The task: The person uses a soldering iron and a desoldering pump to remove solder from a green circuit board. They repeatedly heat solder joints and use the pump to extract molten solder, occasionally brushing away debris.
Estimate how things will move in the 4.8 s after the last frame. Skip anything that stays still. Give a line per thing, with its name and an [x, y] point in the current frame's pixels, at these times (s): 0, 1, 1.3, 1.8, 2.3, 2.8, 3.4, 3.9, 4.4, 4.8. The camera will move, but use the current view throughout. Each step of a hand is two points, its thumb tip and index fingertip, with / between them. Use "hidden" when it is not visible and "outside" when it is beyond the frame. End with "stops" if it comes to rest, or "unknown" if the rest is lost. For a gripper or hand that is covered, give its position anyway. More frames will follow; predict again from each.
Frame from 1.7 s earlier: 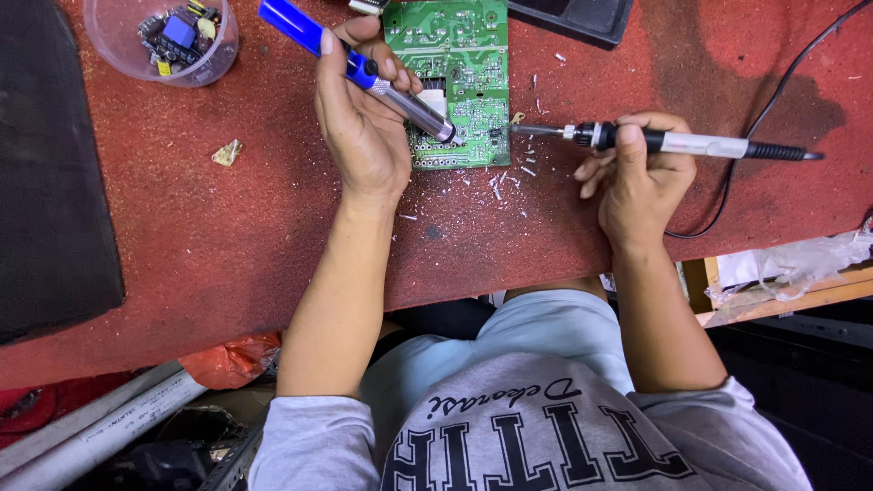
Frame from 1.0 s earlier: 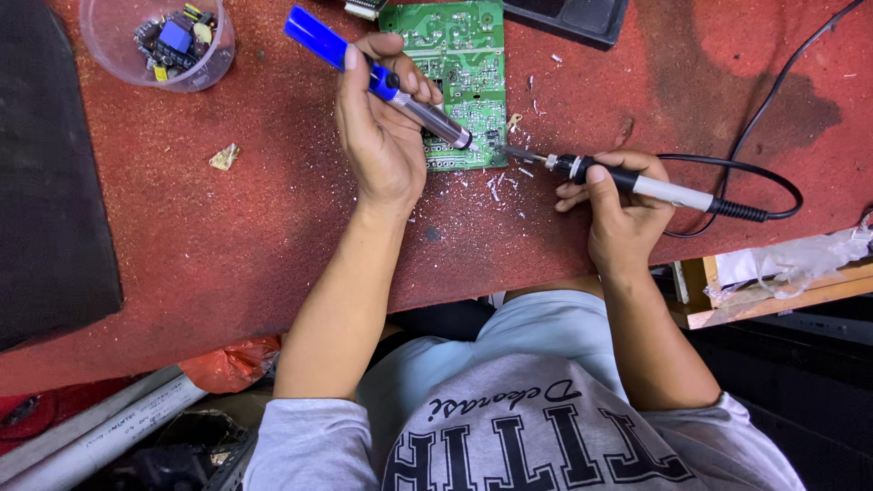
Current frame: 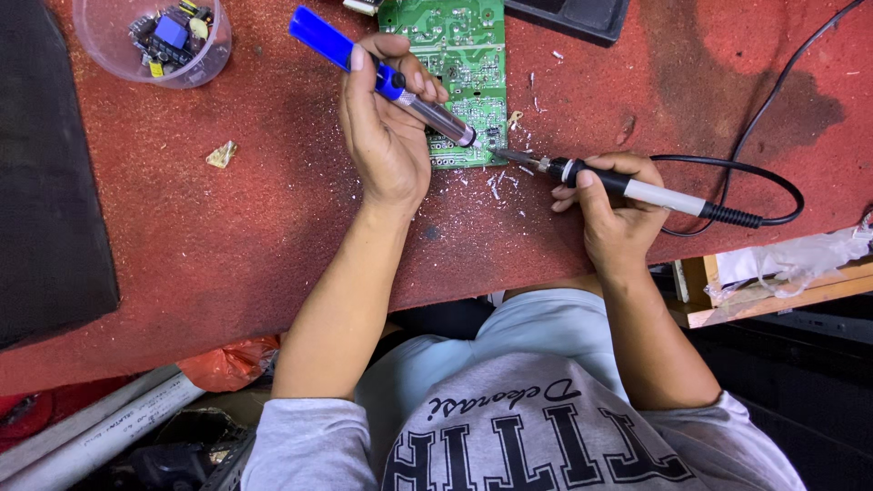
blue and silver desoldering pump: [389, 82] [400, 85] [403, 87] [414, 88] [461, 98] [367, 106] [376, 95] [399, 90] [422, 94] [436, 88]
black and white soldering iron: [628, 187] [624, 189] [625, 190] [635, 190] [674, 183] [648, 184] [632, 187] [625, 188] [625, 188] [648, 188]
left hand: [358, 59]/[401, 50] [374, 64]/[414, 57] [377, 64]/[417, 56] [392, 69]/[431, 60] [497, 91]/[502, 81] [269, 47]/[367, 114] [350, 60]/[344, 11] [371, 74]/[377, 23] [399, 79]/[408, 30] [458, 82]/[441, 34]
right hand: [583, 171]/[596, 165] [580, 175]/[593, 168] [582, 173]/[596, 168] [591, 172]/[605, 167] [639, 161]/[650, 161] [606, 166]/[617, 164] [587, 171]/[601, 166] [581, 173]/[595, 168] [582, 174]/[598, 167] [608, 166]/[621, 163]

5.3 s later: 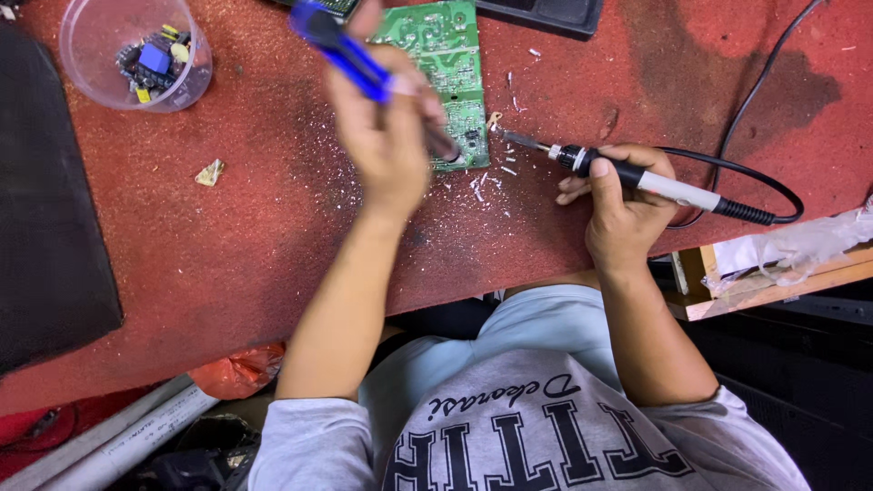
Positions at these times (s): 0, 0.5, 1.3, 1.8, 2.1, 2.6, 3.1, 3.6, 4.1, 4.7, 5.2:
blue and silver desoldering pump: [382, 89] [323, 117] [352, 99] [375, 103] [384, 103] [419, 107] [368, 98] [344, 127] [328, 120] [379, 159] [412, 167]
black and white soldering iron: [641, 180] [627, 179] [612, 187] [612, 186] [613, 185] [643, 188] [633, 185] [626, 188] stops
left hand: [400, 73]/[367, 20] [249, 65]/[316, 81] [328, 82]/[321, 32] [361, 83]/[346, 35] [379, 91]/[366, 40] [449, 106]/[417, 50] [388, 82]/[362, 27] [295, 79]/[360, 79] [301, 86]/[285, 52] [353, 145]/[424, 167] [402, 170]/[455, 146]
right hand: [601, 159]/[611, 156] [583, 163]/[594, 158] [567, 172]/[580, 166] [566, 172]/[580, 165] [568, 171]/[583, 165] [605, 166]/[615, 165] [593, 168]/[602, 164] [584, 169]/[595, 166] [578, 174]/[592, 171] [577, 174]/[591, 171] [570, 178]/[581, 170]

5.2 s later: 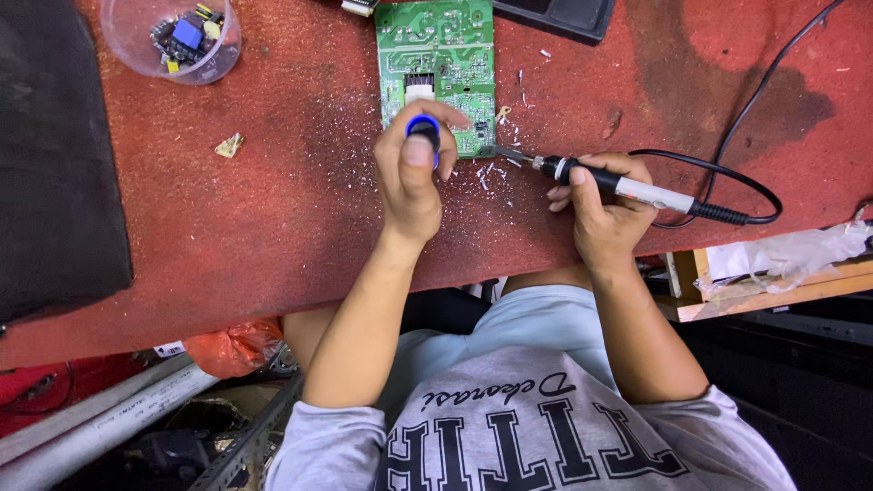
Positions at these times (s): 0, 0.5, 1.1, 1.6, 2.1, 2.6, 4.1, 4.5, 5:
blue and silver desoldering pump: [424, 140] [368, 147] [263, 77] [272, 47] [268, 62] [264, 67] [299, 76] [275, 73] [314, 16]
black and white soldering iron: [618, 185] [624, 187] [633, 164] [603, 141] [583, 157] [604, 152] [583, 94] [608, 117] [621, 153]
green circuit board: [436, 79] [436, 79] [436, 79] [436, 79] [436, 79] [436, 79] [421, 77] [420, 66] [420, 66]
left hand: [416, 138]/[465, 127] [351, 137]/[288, 76] [176, 62]/[251, 40] [239, 25]/outside [203, 44]/[273, 23] [202, 40]/[267, 33] [266, 25]/[318, 52] [229, 21]/[288, 38] outside
right hand: [571, 170]/[582, 164] [585, 169]/[596, 167] [601, 145]/[601, 148] [567, 127]/[572, 125] [544, 141]/[558, 132] [569, 135]/[583, 130] [580, 83]/[557, 84] [585, 105]/[576, 103] [583, 141]/[592, 130]

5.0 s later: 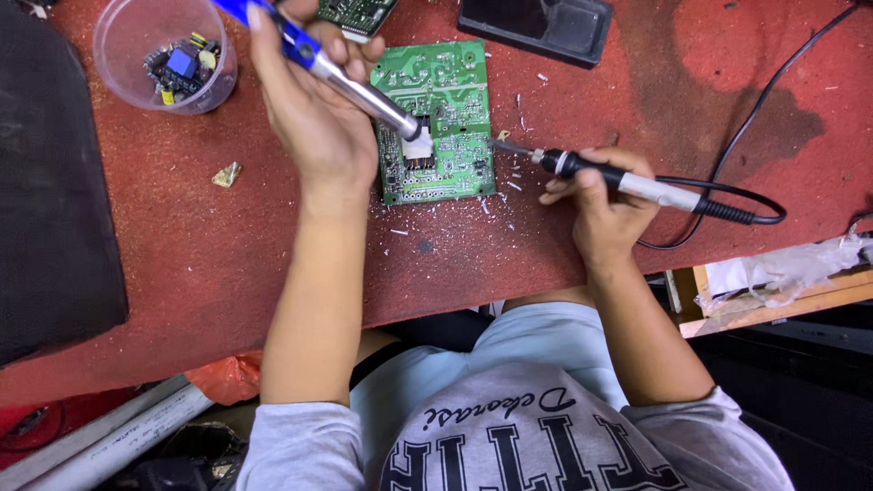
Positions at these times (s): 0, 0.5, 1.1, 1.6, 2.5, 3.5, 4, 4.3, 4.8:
blue and silver desoldering pump: [314, 57] [324, 89] [339, 91] [345, 92] [360, 95] [429, 111] [321, 117] [313, 106] [327, 102]
black and white soldering iron: [622, 181] [585, 204] [565, 207] [562, 204] [562, 207] [604, 195] [585, 201] [575, 205] [562, 203]
left hand: [254, 23]/[313, 7] [276, 66]/[327, 48] [298, 67]/[344, 53] [305, 69]/[351, 54] [327, 77]/[369, 61] [456, 121]/[446, 75] [237, 63]/[337, 128] [262, 69]/[327, 115] [289, 76]/[304, 39]
right hand: [585, 171]/[593, 158] [542, 189]/[551, 177] [519, 192]/[533, 182] [518, 193]/[530, 181] [518, 193]/[532, 182] [562, 177]/[576, 168] [537, 187]/[551, 177] [529, 189]/[540, 180] [517, 191]/[529, 180]

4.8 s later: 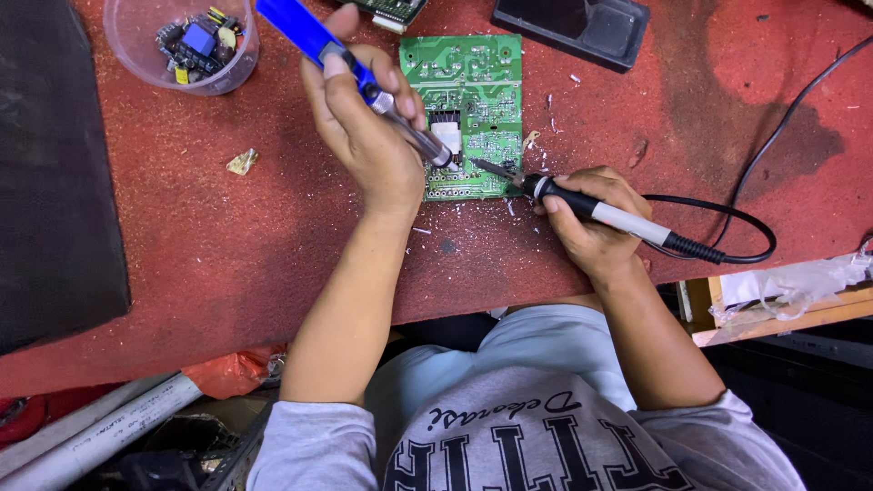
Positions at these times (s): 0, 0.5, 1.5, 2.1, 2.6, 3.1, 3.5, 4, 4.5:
blue and silver desoldering pump: [368, 90] [393, 85] [460, 96] [373, 103] [359, 96] [395, 87] [410, 91] [416, 93] [419, 94]
black and white soldering iron: [596, 209] [594, 210] [629, 207] [613, 211] [606, 212] stops
left hand: [332, 60]/[349, 21] [366, 66]/[384, 32] [488, 102]/[464, 41] [276, 49]/[380, 112] [324, 55]/[322, 15] [369, 66]/[386, 31] [386, 68]/[403, 36] [392, 72]/[409, 35] [397, 75]/[414, 38]
right hand: [550, 194]/[562, 183] [547, 195]/[560, 183] [585, 184]/[597, 175] [567, 194]/[578, 183] [559, 195]/[573, 185] stops

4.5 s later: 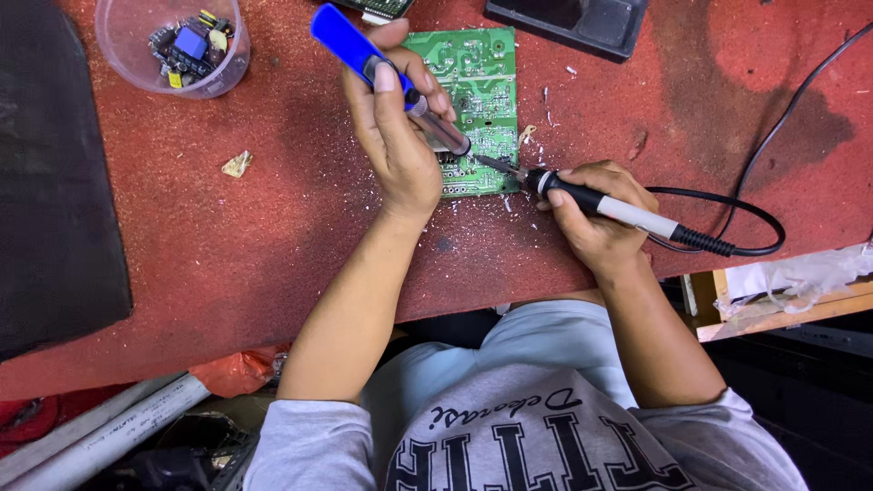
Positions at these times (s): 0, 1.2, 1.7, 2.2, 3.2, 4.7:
blue and silver desoldering pump: [405, 93] [389, 114] [382, 95] [376, 85] [392, 89] [421, 84]
left hand: [381, 74]/[398, 36] [332, 35]/[399, 116] [355, 48]/[354, 26] [344, 53]/[350, 22] [365, 62]/[368, 21] [448, 72]/[443, 60]
right hand: [553, 187]/[563, 177] [569, 183]/[580, 176] [560, 188]/[572, 179] [547, 194]/[561, 182] [543, 197]/[558, 186] [573, 183]/[586, 175]

